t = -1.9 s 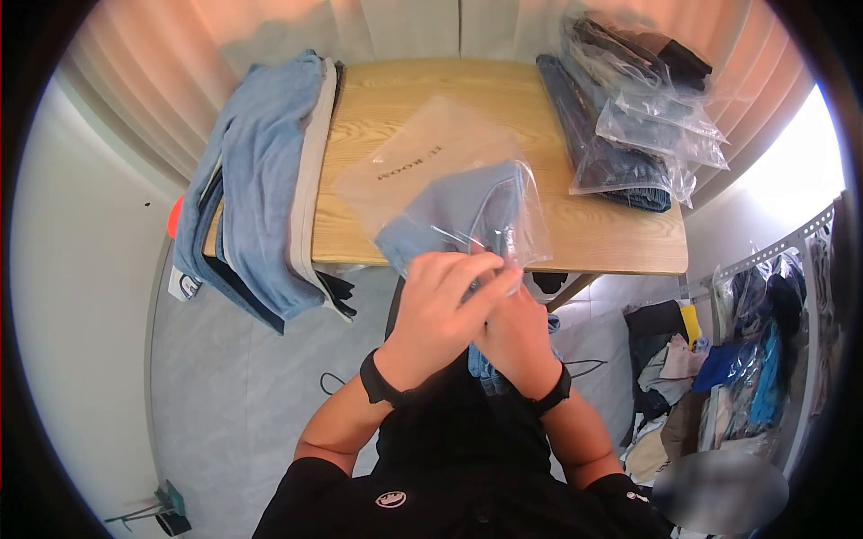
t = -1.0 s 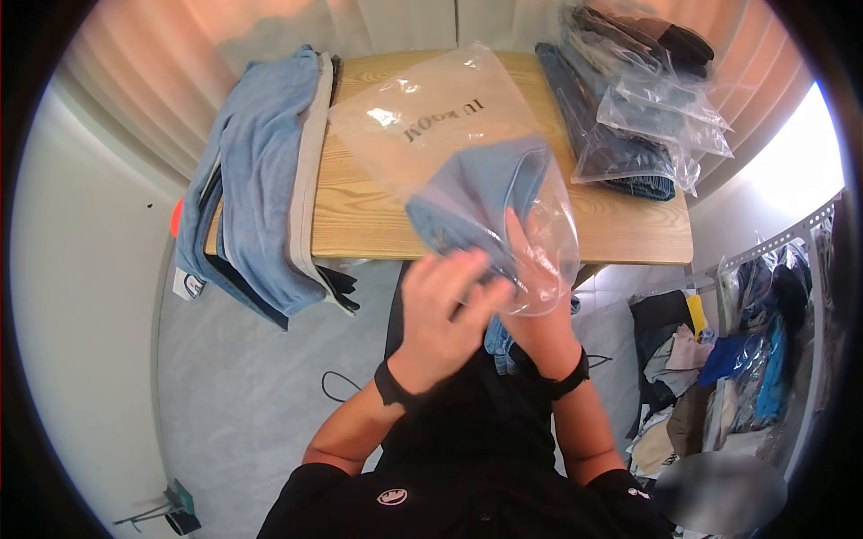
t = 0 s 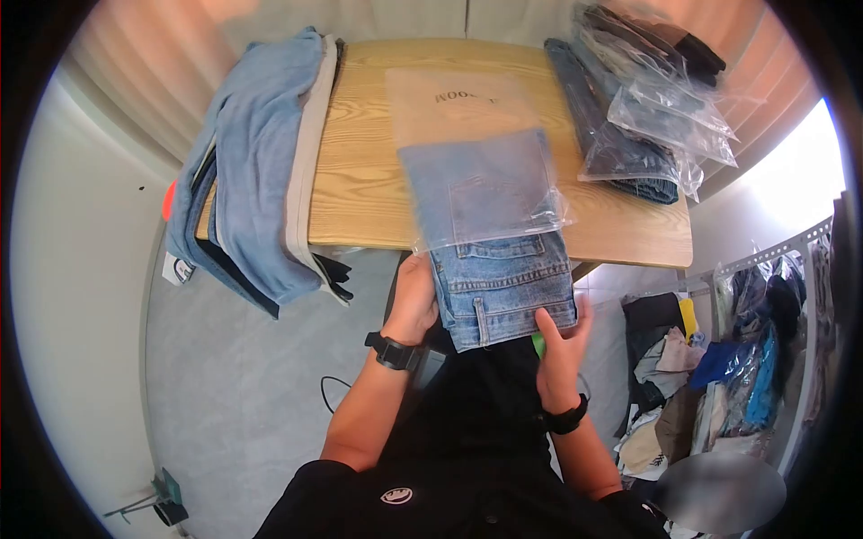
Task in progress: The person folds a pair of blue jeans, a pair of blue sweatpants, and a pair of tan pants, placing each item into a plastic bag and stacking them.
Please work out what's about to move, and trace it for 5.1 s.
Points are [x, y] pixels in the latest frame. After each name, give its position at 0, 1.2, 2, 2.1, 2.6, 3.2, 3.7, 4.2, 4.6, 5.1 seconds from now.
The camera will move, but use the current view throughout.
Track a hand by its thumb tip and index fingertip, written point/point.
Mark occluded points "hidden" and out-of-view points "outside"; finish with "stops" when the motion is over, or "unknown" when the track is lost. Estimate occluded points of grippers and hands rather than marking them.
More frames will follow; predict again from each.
light blue jeans: [488, 236] [455, 187] [456, 185] [456, 184] [454, 189] [459, 189] [463, 184] [463, 172] [472, 176] [464, 193]
clear plastic bag with IU ROOM print: [472, 159] [452, 184] [457, 199] [455, 198] [454, 201] [456, 200] [459, 195] [458, 184] [460, 198] [457, 206]
left hand: [436, 246]/[453, 244] [459, 292]/[471, 316] [466, 263]/[456, 217] [476, 240]/[466, 201] [502, 164]/[497, 133] [500, 154]/[513, 124] [504, 147]/[519, 118] [510, 144]/[524, 122] [500, 206]/[500, 169] [493, 268]/[481, 221]
right hand: [544, 309]/[560, 287] [475, 235]/[472, 220] [525, 275]/[532, 258] [535, 261]/[538, 242] [528, 292]/[522, 274] [521, 291]/[512, 275] [517, 283]/[507, 265] [512, 268]/[503, 247] [508, 296]/[527, 285] [512, 321]/[526, 314]

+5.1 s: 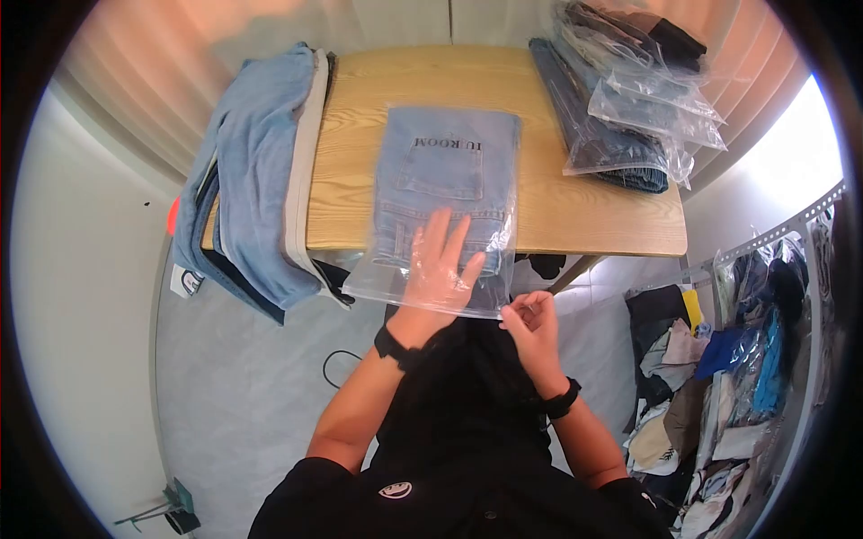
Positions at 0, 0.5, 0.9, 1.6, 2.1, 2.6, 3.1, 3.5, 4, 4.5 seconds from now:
light blue jeans: [445, 189] [445, 189] [445, 189] [470, 214] [487, 237] [654, 2] [658, 28] [637, 18] [630, 14] [630, 14]
clear plastic bag with IU ROOM print: [442, 206] [440, 214] [440, 213] [472, 231] [494, 251] [665, 7] [666, 29] [646, 17] [635, 15] [635, 15]
blue fleece sweatpants: [256, 162] [256, 162] [256, 162] [256, 162] [256, 162] [256, 162] [256, 162] [256, 162] [256, 162] [255, 138]
left hand: [478, 263]/[463, 218] [491, 330]/[490, 354] [503, 318]/[505, 343] [387, 334]/[398, 359] [511, 420]/[523, 406] [461, 216]/[461, 200] [449, 205]/[446, 190] [451, 204]/[449, 191] [361, 153]/[356, 143] [289, 103]/[281, 101]
right hand: [499, 314]/[514, 307] [509, 313]/[512, 335] [509, 317]/[506, 334] [583, 302]/[579, 325] [548, 278]/[539, 265] [738, 41]/[719, 25] [699, 33]/[692, 31] [684, 32]/[679, 21] [653, 157]/[646, 142] [538, 204]/[544, 186]

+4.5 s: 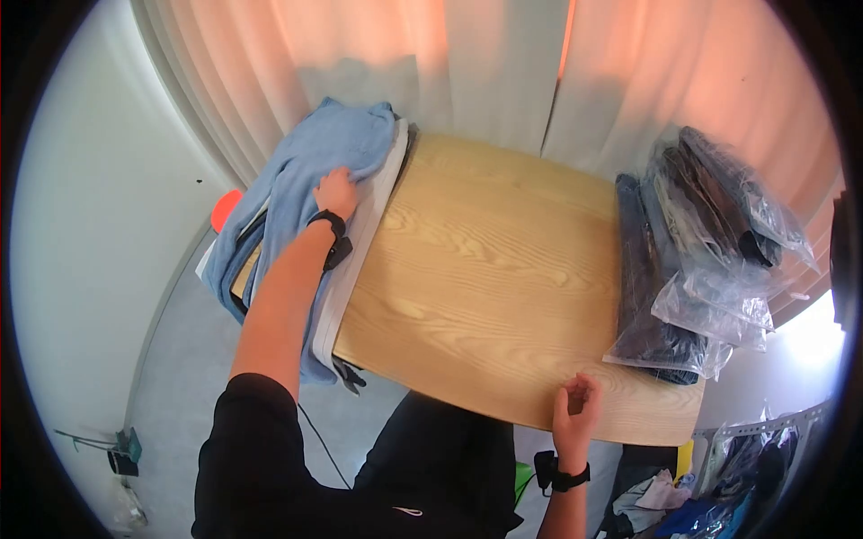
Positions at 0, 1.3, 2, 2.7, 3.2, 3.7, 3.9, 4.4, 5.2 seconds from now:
blue fleece sweatpants: [313, 195] [412, 322] [403, 323] [371, 303] [382, 281] [396, 299] [394, 295] [426, 340] [423, 343]
left hand: [355, 179]/[348, 172] [284, 281]/[261, 268] [285, 352]/[285, 343] [146, 304]/[156, 294] [212, 266]/[211, 271] [213, 277]/[211, 280] [215, 283]/[220, 282] [228, 276]/[233, 261] [225, 262]/[234, 268]
right hand: [565, 392]/[577, 377] [554, 335]/[565, 293] [610, 366]/[592, 348] [604, 248]/[610, 235] [562, 275]/[561, 268] [600, 319]/[616, 289] [576, 323]/[601, 298] [636, 390]/[654, 375] [620, 405]/[628, 395]

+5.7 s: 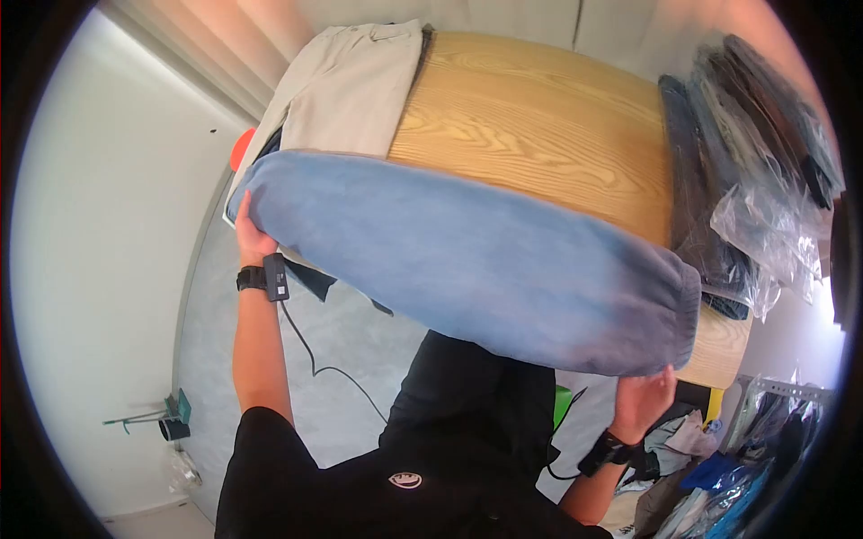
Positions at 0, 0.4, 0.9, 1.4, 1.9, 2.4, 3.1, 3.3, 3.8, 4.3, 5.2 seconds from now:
blue fleece sweatpants: [469, 259] [528, 274] [534, 274] [532, 272] [528, 271] [522, 272] [435, 240] [431, 240] [500, 242] [530, 254] [545, 266]
left hand: [247, 189]/[262, 182] [412, 256]/[408, 211] [474, 262]/[471, 249] [477, 278]/[492, 253] [426, 278]/[426, 225] [416, 277]/[412, 185] [370, 278]/[355, 228] [336, 253]/[347, 221] [431, 281]/[411, 238] [446, 272]/[435, 234] [483, 213]/[492, 196]
right hand: [671, 367]/[666, 337] [660, 356]/[654, 324] [656, 356]/[653, 322] [655, 355]/[650, 322] [658, 352]/[653, 321] [654, 353]/[651, 321] [377, 283]/[373, 221] [384, 291]/[367, 240] [589, 293]/[582, 234] [522, 329]/[553, 277] [496, 352]/[510, 290]

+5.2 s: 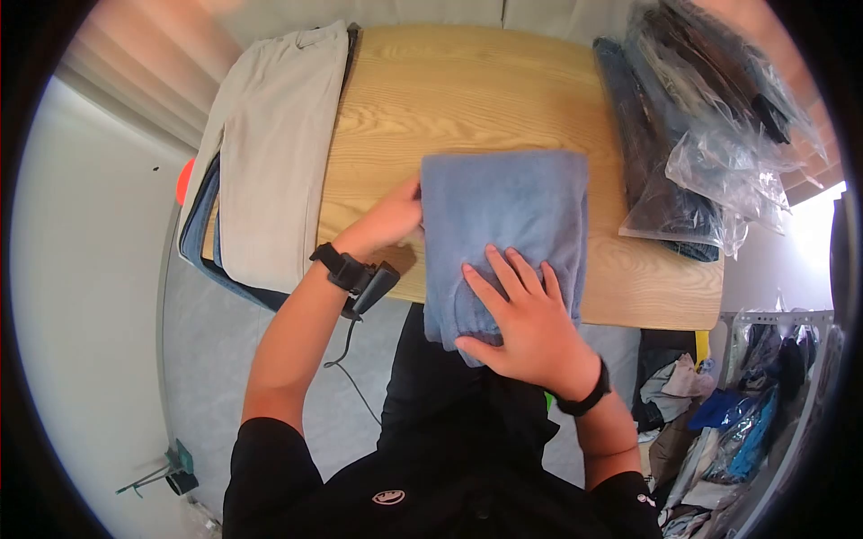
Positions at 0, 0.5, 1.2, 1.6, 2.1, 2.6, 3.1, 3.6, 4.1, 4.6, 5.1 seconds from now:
blue fleece sweatpants: [504, 243] [504, 249] [508, 241] [573, 199] [593, 190] [585, 189] [585, 190] [522, 220] [504, 275] [525, 357] [516, 419]
plain clear plastic bag: hidden hidden hidden hidden hidden hidden hidden [794, 265] [503, 192] [515, 203] [515, 203]
left hand: [432, 202]/[439, 183] [476, 253]/[484, 168] [485, 337]/[450, 261] [542, 292]/[515, 206] [577, 279]/[520, 197] [567, 279]/[508, 203] [571, 282]/[517, 202] [508, 323]/[478, 262] [457, 329]/[434, 307] [482, 394]/[469, 335] [490, 462]/[479, 391]
right hand: [472, 339]/[473, 273] [532, 244]/[542, 175] [520, 337]/[554, 275] [719, 328]/[754, 281] unknown

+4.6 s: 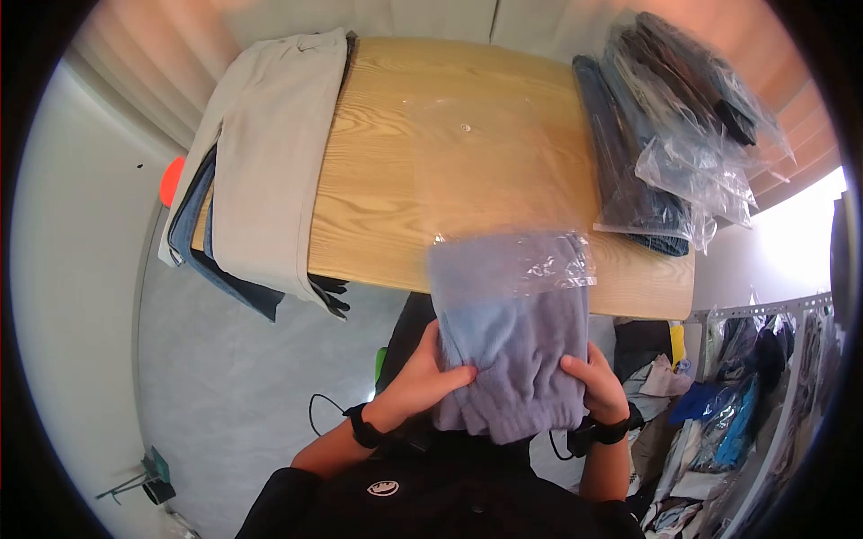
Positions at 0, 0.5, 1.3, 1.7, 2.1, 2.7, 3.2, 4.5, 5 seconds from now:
blue fleece sweatpants: [512, 337] [507, 400] [532, 421] [532, 419] [530, 409] [525, 409] [575, 406] [523, 399] [556, 362]
plain clear plastic bag: [502, 195] [502, 195] [548, 249] [513, 126] [367, 77] [545, 229] [508, 121] [524, 231] [526, 198]
left hand: [475, 370]/[459, 318] [484, 443]/[470, 372] [542, 406]/[578, 398] [478, 181]/[479, 175] [310, 216]/[311, 203] [462, 294]/[474, 282] [531, 311]/[555, 325] [503, 310]/[523, 302] [515, 353]/[566, 358]
right hand: [560, 360]/[555, 331] [507, 433]/[508, 405] [518, 441]/[532, 408] [517, 448]/[531, 414] [519, 441]/[526, 417] [519, 441]/[521, 415] [547, 445]/[550, 422] [531, 437]/[537, 386] [556, 386]/[580, 338]

